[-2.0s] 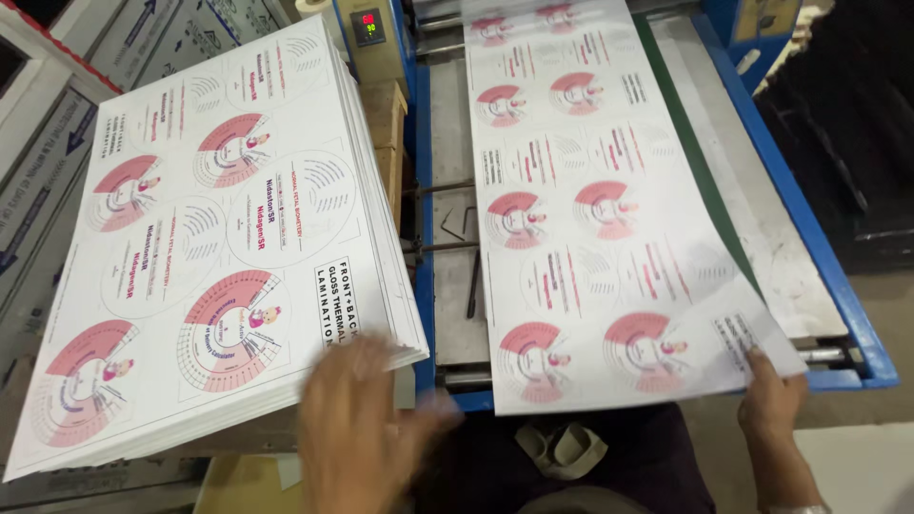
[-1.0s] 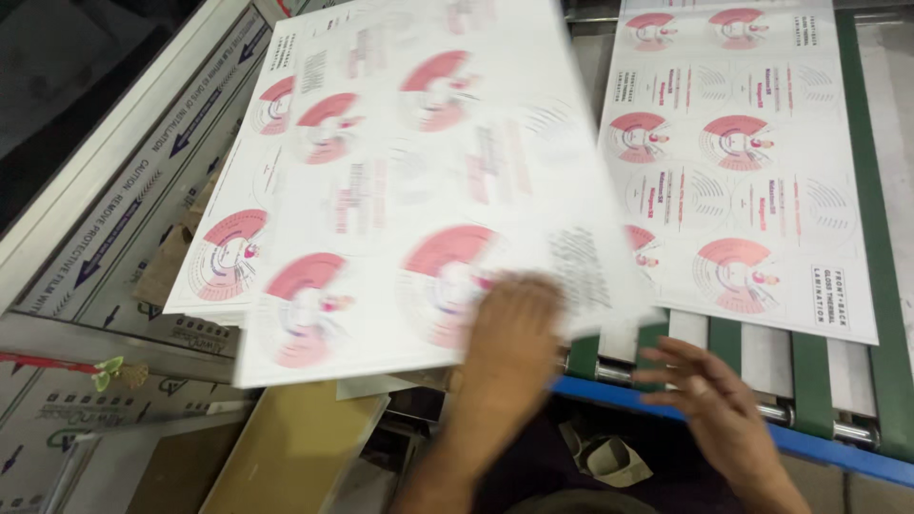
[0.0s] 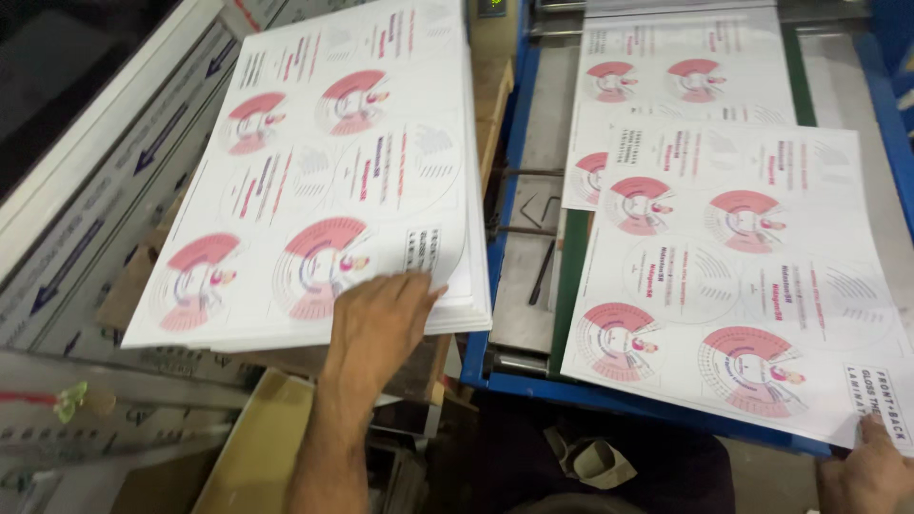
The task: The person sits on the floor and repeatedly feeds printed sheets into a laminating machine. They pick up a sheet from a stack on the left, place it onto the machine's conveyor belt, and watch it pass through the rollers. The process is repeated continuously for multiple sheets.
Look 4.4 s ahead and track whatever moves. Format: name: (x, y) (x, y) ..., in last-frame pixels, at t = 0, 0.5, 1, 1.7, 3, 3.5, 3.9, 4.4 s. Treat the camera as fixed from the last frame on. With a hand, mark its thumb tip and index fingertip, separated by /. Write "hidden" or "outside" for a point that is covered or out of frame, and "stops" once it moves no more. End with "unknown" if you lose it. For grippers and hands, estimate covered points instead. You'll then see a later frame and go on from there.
white sheet with pink dial prints: (721, 264) (712, 259) (712, 262) (693, 52) stops
white sheet with pink dial prints: (326, 178) (325, 158) (318, 168) (296, 165) (732, 267) (712, 290) (692, 304) (684, 256)
left hand: (434, 288)/(421, 283) (394, 306)/(394, 270) (410, 323)/(402, 290) (322, 326)/(323, 284) (427, 369)/(397, 326) (407, 345)/(382, 298) (420, 315)/(401, 264) (387, 315)/(396, 284)
right hand: (868, 414)/(875, 400) (830, 439)/(845, 426) (821, 442)/(835, 431) (769, 399)/(767, 391) (851, 420)/(869, 403) (828, 430)/(841, 416) (835, 480)/(852, 470) (822, 393)/(833, 385)

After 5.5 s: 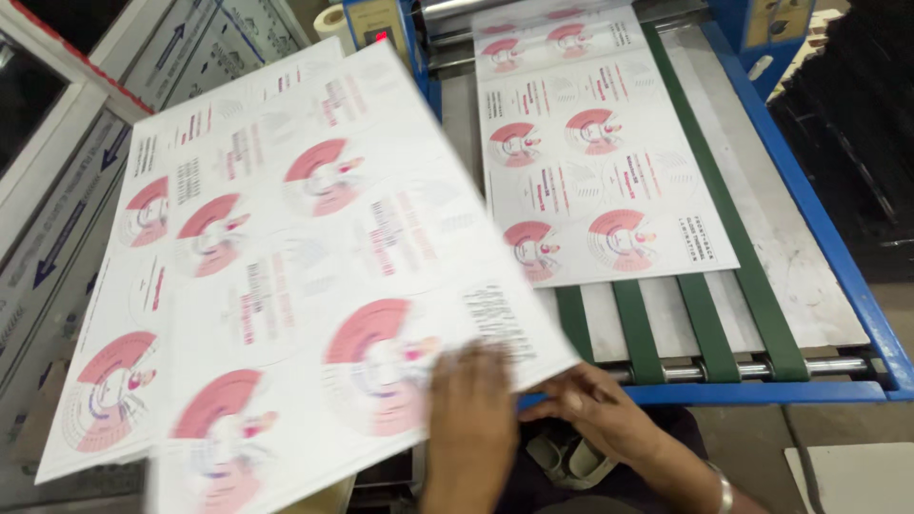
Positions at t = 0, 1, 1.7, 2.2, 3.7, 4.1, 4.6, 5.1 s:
white sheet with pink dial prints: (328, 286) (636, 230) (626, 278) (613, 230) (548, 61) stops
white sheet with pink dial prints: (136, 271) (227, 237) (231, 240) (233, 245) (504, 242) (621, 224) (614, 273) (612, 241)
white sheet with pink dial prints: hidden hidden hidden hidden (216, 237) (230, 232) (235, 232) (236, 246)
left hand: (501, 391)/(493, 349) (353, 381)/(344, 347) (341, 370)/(329, 351) (348, 387)/(331, 353) (416, 400)/(381, 359) (351, 363)/(342, 341) (348, 375)/(334, 343) (343, 380)/(331, 352)
right hand: (569, 384)/(539, 351) (785, 344)/(797, 327) (784, 419)/(785, 410) (745, 348)/(742, 342) (704, 318)/(709, 303) (769, 328)/(783, 314) (777, 426)/(790, 412) (761, 358)/(771, 345)

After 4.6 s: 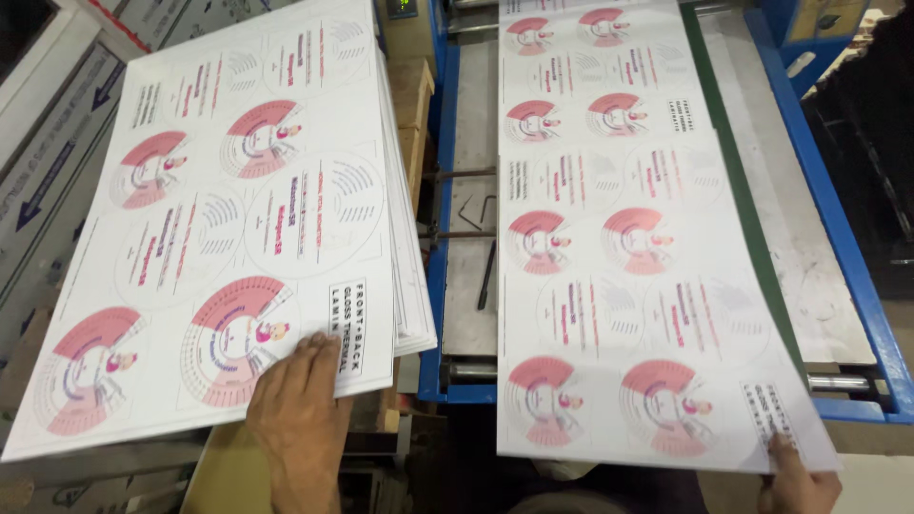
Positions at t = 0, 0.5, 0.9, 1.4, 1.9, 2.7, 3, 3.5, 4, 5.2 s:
white sheet with pink dial prints: (636, 286) (638, 252) (628, 212) (585, 51) (585, 51) (585, 51) (585, 51) (585, 51) (585, 51) hidden
white sheet with pink dial prints: (228, 221) (230, 237) (223, 232) (214, 249) (363, 263) (648, 223) (639, 262) (629, 264) (622, 221) (583, 41)
white sheet with pink dial prints: hidden hidden hidden hidden (123, 261) (210, 225) (219, 223) (216, 229) (224, 233) (412, 270)
left hand: (346, 374)/(333, 341) (340, 378)/(329, 350) (350, 381)/(330, 350) (339, 413)/(326, 356) (540, 397)/(528, 353) (348, 366)/(339, 336) (341, 371)/(331, 337) (343, 373)/(331, 347) (355, 375)/(336, 346) (526, 448)/(487, 375)
right hand: (777, 435)/(792, 421) (768, 367)/(778, 353) (745, 348)/(742, 347) (700, 367)/(688, 356) (567, 381)/(548, 342) (778, 340)/(796, 326) (775, 406)/(790, 387) (758, 395)/(767, 384) (734, 353)/(729, 351) (634, 330)/(625, 318)

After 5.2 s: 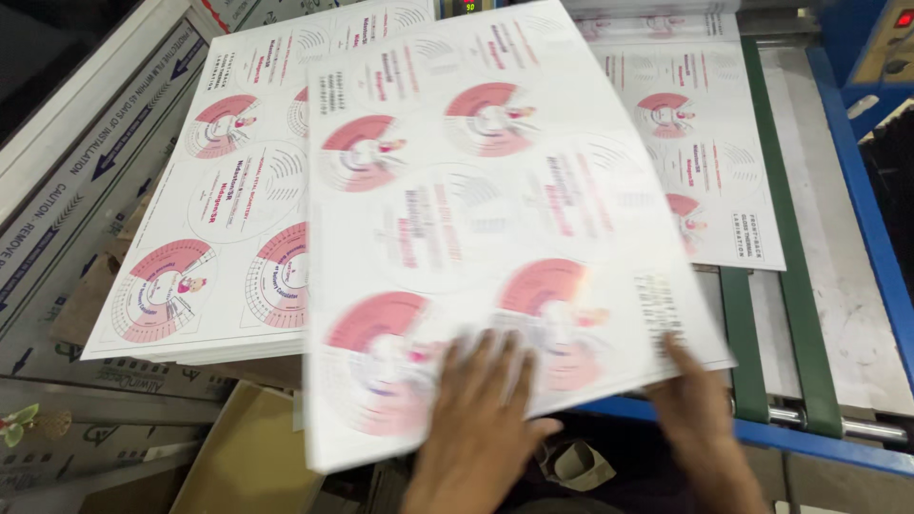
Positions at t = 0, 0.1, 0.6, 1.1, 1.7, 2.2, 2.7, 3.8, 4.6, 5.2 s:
white sheet with pink dial prints: (486, 228) (530, 228) (685, 234) (682, 265) (713, 217) (696, 17) stops
white sheet with pink dial prints: (236, 200) (236, 200) (297, 168) (314, 158) (313, 172) (301, 175) (285, 189) (696, 238) (700, 243) (678, 26)
white sheet with pink dial prints: hidden hidden hidden hidden hidden hidden (419, 266) (294, 172) (292, 184) (291, 183)
left hand: (555, 425)/(524, 352) (503, 407)/(472, 346) (399, 317)/(393, 294) (383, 317)/(379, 288) (385, 329)/(379, 299) (369, 352)/(368, 299) (339, 307)/(341, 277) (392, 313)/(390, 295) (374, 331)/(377, 305) (377, 347)/(377, 304)
right hand: (666, 338)/(657, 326) (717, 339)/(716, 323) (809, 362)/(827, 356) (792, 462)/(808, 451) (788, 382)/(804, 375) (758, 384)/(750, 379) (681, 358)/(664, 343) (805, 374)/(823, 362) (781, 421)/(787, 414) (744, 382)/(735, 378)

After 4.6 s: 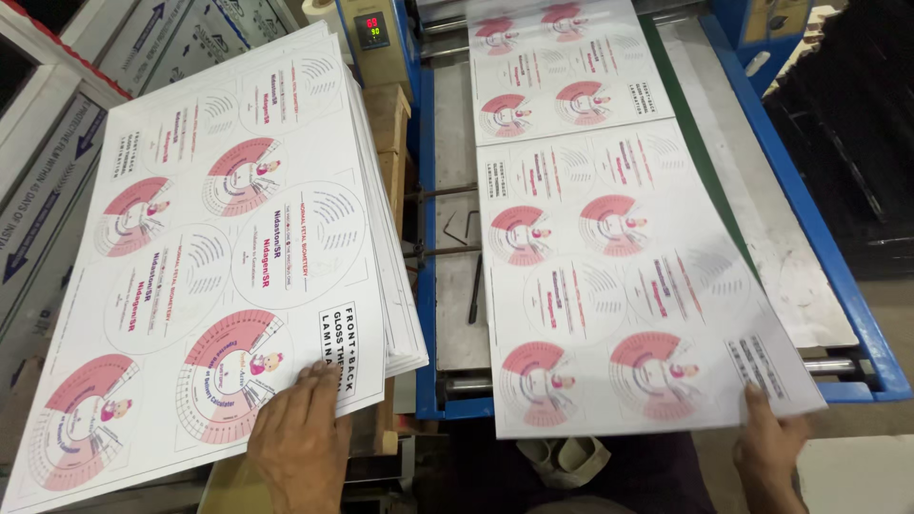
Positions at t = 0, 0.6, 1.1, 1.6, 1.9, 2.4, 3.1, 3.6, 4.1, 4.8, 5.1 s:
white sheet with pink dial prints: (617, 268) (549, 63) (549, 63) (549, 63) (549, 63) (549, 63) (549, 63) (549, 63) (549, 63) hidden hidden
white sheet with pink dial prints: (211, 264) (210, 265) (209, 268) (379, 266) (538, 240) (626, 254) (613, 271) (610, 233) (546, 60) stops
white sheet with pink dial prints: hidden hidden (361, 325) (361, 325) (361, 325) (206, 252) (215, 253) (211, 255) (220, 296) (537, 250) (623, 241)
white sheet with pink dial prints: hidden hidden hidden hidden hidden hidden hidden hidden (45, 412) (45, 412) (192, 246)
left hand: (332, 394)/(329, 368) (339, 410)/(329, 367) (293, 398)/(290, 356) (553, 443)/(518, 378) (385, 386)/(346, 344) (360, 377)/(340, 350) (350, 380)/(328, 356) (351, 392)/(332, 359) (352, 413)/(345, 355) (380, 378)/(333, 334) (351, 362)/(335, 335)
right hand: (753, 389)/(758, 380) (713, 356)/(705, 353) (657, 353)/(643, 340) (602, 333)/(584, 319) (722, 317)/(728, 300) (782, 360)/(791, 344) (765, 391)/(769, 381) (729, 351)/(718, 353) (647, 363)/(626, 342) (723, 330)/(735, 307) (777, 339)/(788, 320)

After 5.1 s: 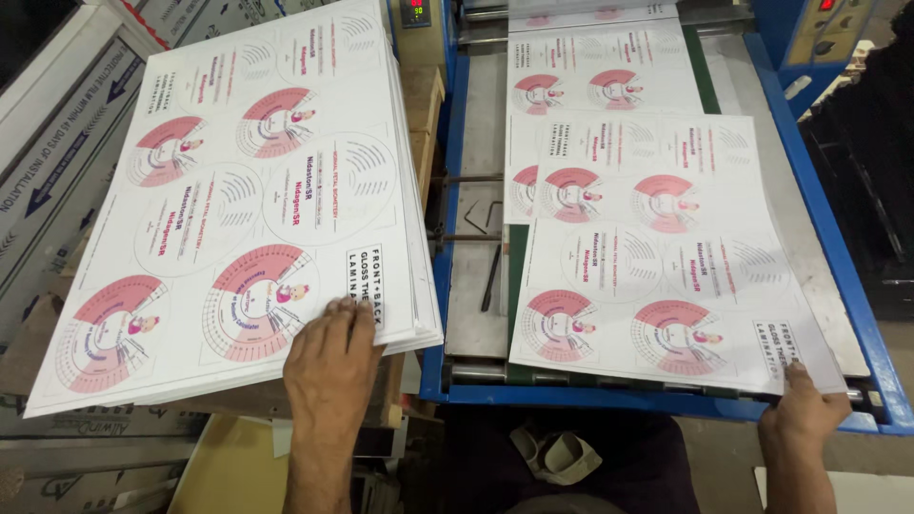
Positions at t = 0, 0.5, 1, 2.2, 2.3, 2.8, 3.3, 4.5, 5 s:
white sheet with pink dial prints: (657, 246) (640, 292) (648, 283) (708, 149) stops
white sheet with pink dial prints: (240, 200) (248, 197) (255, 204) (243, 208) (248, 212) (478, 234) (667, 238) (630, 250) (619, 202)
white sheet with pink dial prints: hidden hidden hidden (371, 283) (371, 283) (371, 283) (248, 193) (255, 203) (249, 207)
left hand: (375, 335)/(363, 307) (379, 341)/(361, 310) (359, 338)/(356, 320) (295, 357)/(298, 317) (298, 352)/(297, 310) (508, 415)/(472, 342) (388, 331)/(364, 298) (371, 346)/(362, 310) (340, 358)/(323, 312)
right hand: (793, 362)/(806, 345) (784, 444)/(790, 433) (780, 433)/(782, 422) (657, 369)/(646, 355) (630, 362)/(615, 344) (657, 337)/(646, 322) (790, 359)/(805, 347) (739, 374)/(742, 366) (710, 388)/(696, 385)

